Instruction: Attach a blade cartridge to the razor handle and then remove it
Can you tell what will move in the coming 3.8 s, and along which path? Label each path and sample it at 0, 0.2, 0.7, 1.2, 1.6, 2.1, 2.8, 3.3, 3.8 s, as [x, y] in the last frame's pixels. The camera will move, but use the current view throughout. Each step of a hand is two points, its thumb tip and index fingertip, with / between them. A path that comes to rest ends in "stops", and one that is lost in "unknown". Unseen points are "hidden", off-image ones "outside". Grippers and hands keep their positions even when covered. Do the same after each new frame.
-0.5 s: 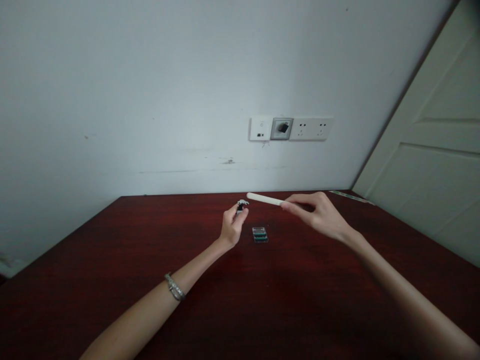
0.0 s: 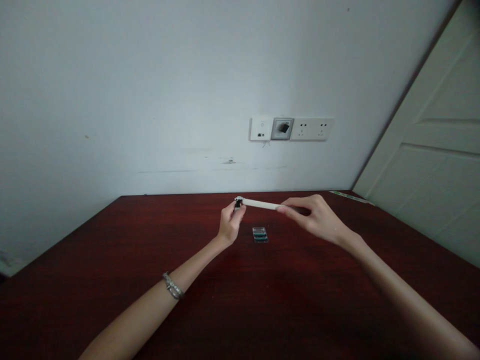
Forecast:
black and silver razor handle: [238, 206] [239, 207] [241, 211] [243, 215] [239, 210] [238, 208] [242, 215] stops
left hand: [244, 206]/[241, 215] [246, 208]/[243, 217] [248, 211]/[246, 220] [251, 213]/[248, 223] [246, 210]/[245, 217] [245, 208]/[243, 215] [250, 212]/[248, 220] stops

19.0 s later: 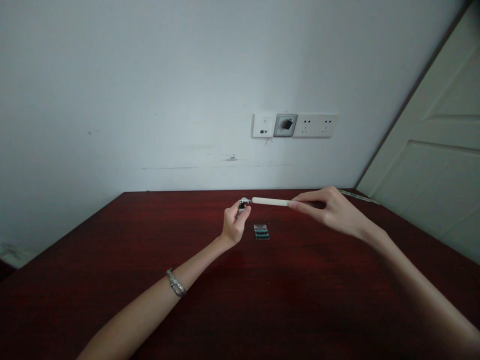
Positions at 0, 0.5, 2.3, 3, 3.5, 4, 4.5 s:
white long-handled cleaning brush: [282, 203] [277, 204] [269, 204] [270, 201] [268, 205] [280, 196] [278, 196]
right hand: [294, 204]/[289, 210] [287, 207]/[285, 215] [280, 209]/[275, 208] [281, 206]/[275, 208] [279, 209]/[274, 210] [290, 201]/[283, 197] [292, 205]/[281, 195]

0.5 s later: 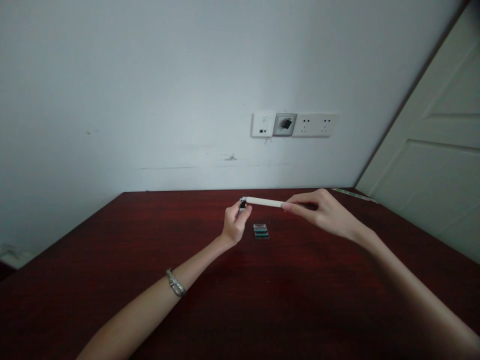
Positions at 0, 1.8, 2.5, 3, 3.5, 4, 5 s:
right hand: [286, 207]/[284, 214] [279, 208]/[274, 208] [280, 206]/[275, 207] [279, 209]/[274, 209] [289, 200]/[283, 196] [291, 204]/[280, 195] [292, 203]/[280, 193]

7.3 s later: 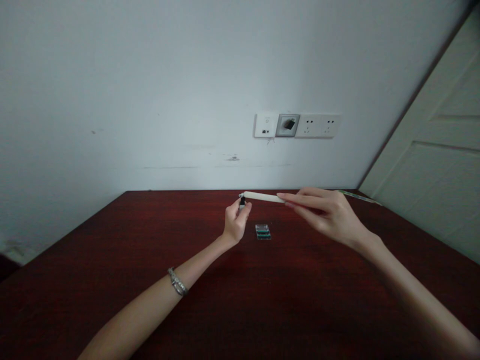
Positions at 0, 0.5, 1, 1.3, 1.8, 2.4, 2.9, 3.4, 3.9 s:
black and silver razor handle: [241, 204] [232, 195] [222, 186] [217, 183] [218, 187] [218, 187] [221, 188] [223, 190] [224, 192]
white long-handled cleaning brush: [276, 198] [270, 205] [275, 200] [267, 218] [254, 245] [246, 252] [246, 252] [245, 252] [247, 263]
right hand: [293, 206]/[277, 196] [287, 210]/[273, 201] [279, 205]/[278, 211] [273, 222]/[267, 224] [262, 255]/[255, 248] [246, 261]/[245, 257] [245, 262]/[243, 250] [242, 265]/[242, 250] [269, 218]/[265, 219]

